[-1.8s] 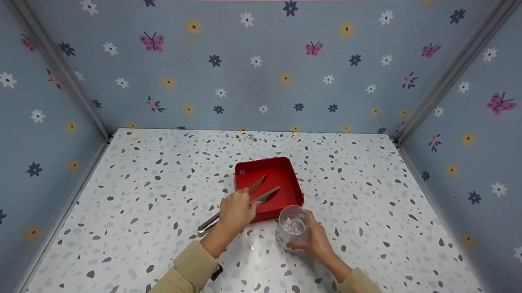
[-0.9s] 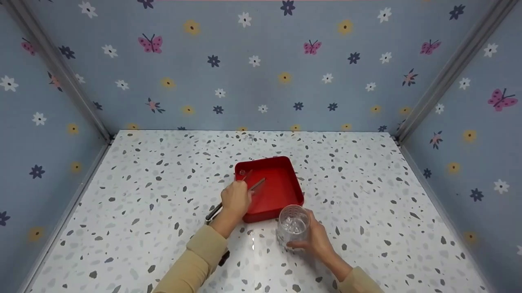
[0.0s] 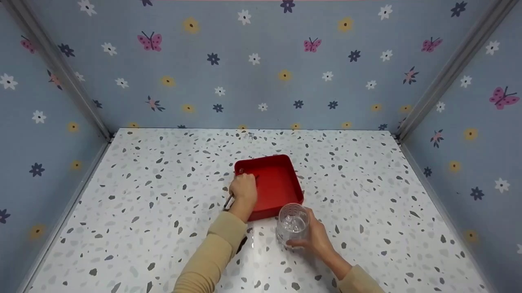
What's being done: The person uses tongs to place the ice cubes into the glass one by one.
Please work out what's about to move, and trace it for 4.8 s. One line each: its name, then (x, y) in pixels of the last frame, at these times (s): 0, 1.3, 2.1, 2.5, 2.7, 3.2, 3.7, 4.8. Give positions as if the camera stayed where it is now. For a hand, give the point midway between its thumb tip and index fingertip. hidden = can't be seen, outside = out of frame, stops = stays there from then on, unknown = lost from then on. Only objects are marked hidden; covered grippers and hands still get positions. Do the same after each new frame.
metal tongs: (241, 190) (237, 189) (238, 189) (238, 188) (236, 189) (233, 187) (233, 185) (232, 183)

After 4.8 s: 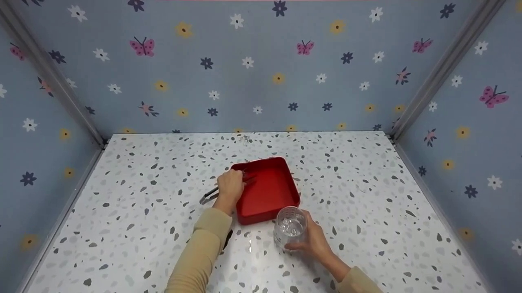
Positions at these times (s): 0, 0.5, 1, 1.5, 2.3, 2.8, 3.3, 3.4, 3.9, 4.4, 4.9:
metal tongs: (228, 187) (228, 188) (228, 188) (228, 188) (225, 189) (225, 190) (229, 193) (230, 195) (238, 205) (246, 218) (250, 225)
left hand: (236, 177) (237, 176) (235, 175) (234, 175) (232, 179) (233, 181) (238, 183) (240, 185) (251, 194) (259, 209) (263, 217)

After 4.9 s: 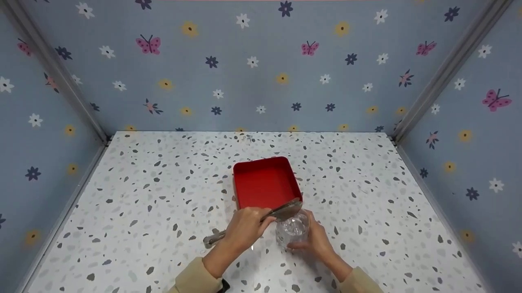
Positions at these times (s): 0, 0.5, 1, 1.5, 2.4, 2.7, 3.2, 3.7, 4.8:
metal tongs: (254, 223) (257, 224) (253, 220) (237, 213) (207, 212) (203, 215) (197, 219) stops
left hand: (267, 215) (271, 215) (265, 207) (246, 196) (212, 194) (206, 195) (199, 200) (198, 202) (200, 204)

